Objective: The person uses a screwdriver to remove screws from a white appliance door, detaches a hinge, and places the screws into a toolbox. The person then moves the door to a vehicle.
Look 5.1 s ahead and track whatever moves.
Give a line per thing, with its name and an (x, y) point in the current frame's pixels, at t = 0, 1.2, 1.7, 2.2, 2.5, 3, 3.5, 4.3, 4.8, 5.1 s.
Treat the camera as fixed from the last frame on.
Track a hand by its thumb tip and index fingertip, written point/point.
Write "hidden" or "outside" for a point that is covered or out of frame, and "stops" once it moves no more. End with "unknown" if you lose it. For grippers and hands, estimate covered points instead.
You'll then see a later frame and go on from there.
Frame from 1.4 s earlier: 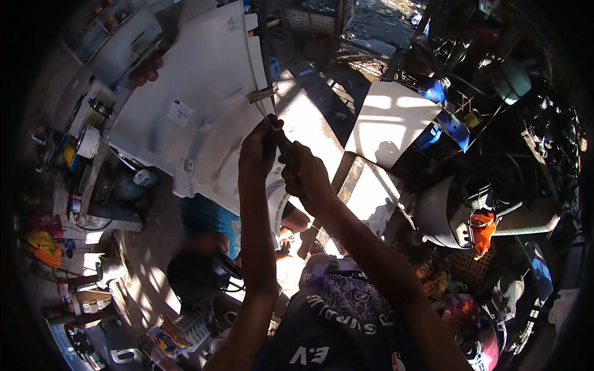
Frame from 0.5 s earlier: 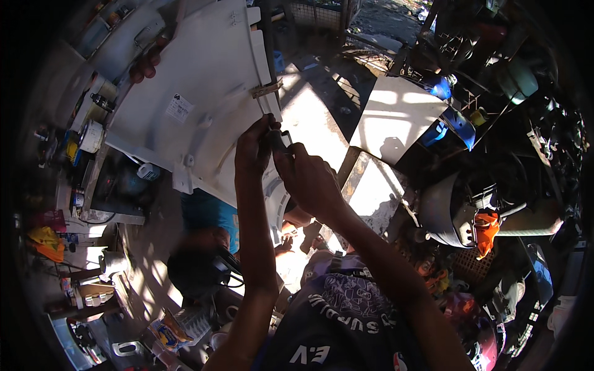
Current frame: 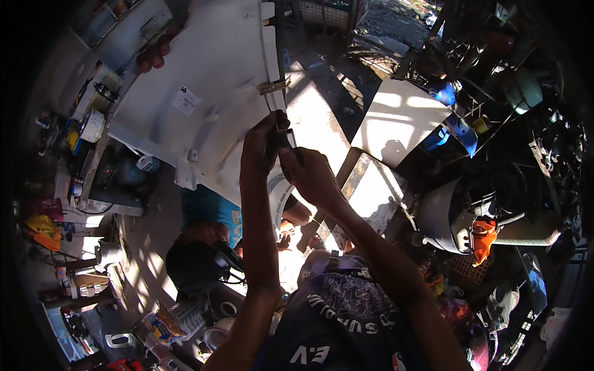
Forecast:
black and orange screwdriver: (285, 141) (302, 152) (256, 38) (262, 29) (268, 41) (285, 45) (285, 44) (284, 41) (274, 40) (265, 43)
large white door panel: (210, 102) (210, 102) (195, 86) (222, 99) (224, 108) (220, 118) (185, 113) (203, 100) (200, 89) (198, 88)
left hand: (270, 114)/(282, 116) (293, 138)/(305, 143) (279, 20)/(235, 8) (279, 19)/(212, 36) (288, 29)/(211, 53) (299, 28)/(220, 56) (298, 32)/(238, 40) (300, 11)/(243, 33) (300, 25)/(251, 8) (292, 24)/(244, 16)
right hand: (282, 152)/(287, 170) (344, 157)/(329, 145) (287, 63)/(267, 49) (281, 56)/(253, 47) (292, 61)/(259, 48) (305, 73)/(275, 57) (318, 85)/(283, 57) (297, 66)/(284, 63) (291, 55)/(281, 45) (291, 50)/(280, 48)

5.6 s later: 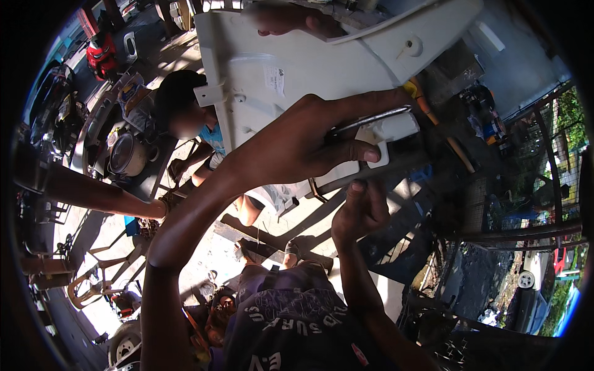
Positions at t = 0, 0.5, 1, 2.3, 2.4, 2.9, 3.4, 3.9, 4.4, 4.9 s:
black and orange screwdriver: (336, 130) (352, 124) (359, 110) (178, 235) (175, 230) (200, 187) (275, 190) (255, 234) (176, 267) (144, 262)
brass Z-shaped hinge bracket: hidden hidden hidden (226, 196) (226, 196) (250, 210) (336, 184) (286, 220) (177, 240) (167, 218)
large white door panel: (304, 79) (310, 73) (307, 64) (343, 112) stops
left hand: (374, 160)/(404, 97) (387, 153)/(407, 94) (396, 143)/(413, 88) (184, 208)/(196, 214) (183, 203)/(193, 209) (229, 192)/(230, 185) (304, 160)/(307, 163) (282, 240)/(283, 231) (180, 254)/(184, 255) (147, 252)/(145, 258)
right hand: (357, 174)/(367, 167) (342, 178)/(345, 177) (328, 183)/(334, 180) (245, 213)/(257, 196) (228, 210)/(236, 194) (253, 197)/(258, 181) (367, 222)/(377, 196) (289, 212)/(295, 208) (162, 187)/(163, 183) (151, 171)/(152, 168)

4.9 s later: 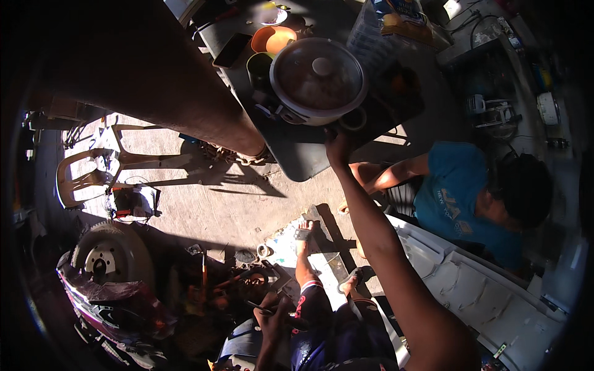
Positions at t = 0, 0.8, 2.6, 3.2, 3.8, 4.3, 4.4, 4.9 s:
black and orange screwdriver: (277, 315) (434, 325) hidden hidden hidden hidden hidden hidden
brass Z-shaped hinge bracket: (389, 310) (436, 280) hidden hidden hidden hidden hidden hidden
left hand: (288, 298)/(280, 308) (421, 299)/(420, 311) unknown
right hand: (324, 130)/(327, 124) (413, 330)/(420, 322) unknown

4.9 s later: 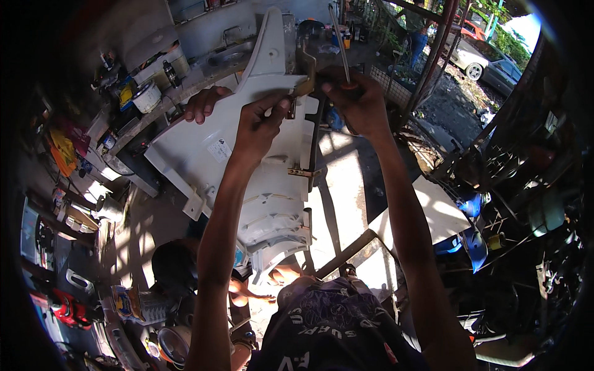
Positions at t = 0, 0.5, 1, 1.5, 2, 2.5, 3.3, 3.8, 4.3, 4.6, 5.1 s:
black and orange screwdriver: (349, 85) (333, 88) (339, 89) (348, 91) (351, 93) (350, 92) (343, 76) (349, 85) (314, 224) (317, 262) (324, 257)
brass Z-shaped hinge bracket: (305, 83) (262, 102) (298, 91) (305, 89) (309, 88) (309, 86) (307, 82) (307, 82) (300, 86) stops
left hand: (285, 102)/(290, 106) (263, 135)/(272, 134) (273, 110)/(272, 101) (280, 104)/(279, 95) (288, 104)/(287, 95) (294, 100)/(291, 97) (293, 98)/(290, 95) (290, 99)/(285, 97) (294, 204)/(301, 206) (320, 257)/(325, 256) (325, 260)/(327, 254)
right hand: (322, 87)/(324, 72) (313, 92)/(313, 75) (315, 91)/(312, 79) (323, 90)/(320, 77) (314, 94)/(326, 74) (322, 88)/(330, 75) (322, 72)/(327, 63) (324, 82)/(334, 65) (308, 227)/(311, 222) (320, 264)/(316, 261) (326, 262)/(319, 251)

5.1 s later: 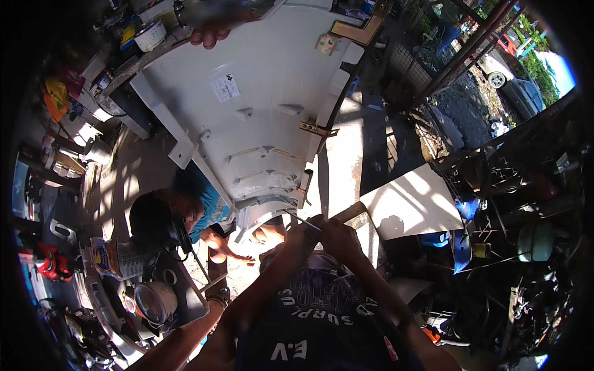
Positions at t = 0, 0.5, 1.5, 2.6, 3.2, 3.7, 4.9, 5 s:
black and orange screwdriver: (321, 231) (348, 232) (332, 219) (322, 191) (311, 169) (317, 173) (332, 172) (329, 175)
left hand: (321, 234)/(325, 228) (330, 237)/(337, 237) (294, 184)/(300, 185) (312, 95)/(328, 99) (300, 65)/(314, 70) (301, 67)/(313, 75) (297, 68)/(318, 75) (308, 68)/(326, 77)
right hand: (323, 236)/(317, 224) (336, 236)/(336, 234) (337, 235)/(335, 216) (306, 225)/(327, 186) (300, 209)/(324, 162) (306, 209)/(327, 164) (344, 207)/(347, 171) (337, 208)/(336, 174)

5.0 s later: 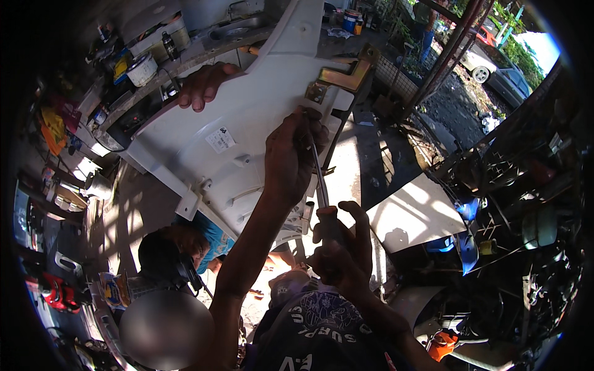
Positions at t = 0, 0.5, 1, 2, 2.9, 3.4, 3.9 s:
black and orange screwdriver: (326, 208) (290, 195) (291, 186) (304, 157) (302, 147) (299, 147) (295, 150)
left hand: (295, 108)/(313, 115) (307, 94)/(323, 104) (310, 85)/(325, 103) (308, 91)/(309, 51) (318, 94)/(329, 50) (319, 95)/(328, 51) (325, 96)/(331, 50)
right hand: (336, 237)/(332, 205) (299, 213)/(266, 202) (301, 202)/(264, 192) (319, 166)/(292, 165) (320, 147)/(294, 148) (318, 150)/(288, 151) (316, 148)/(286, 153)

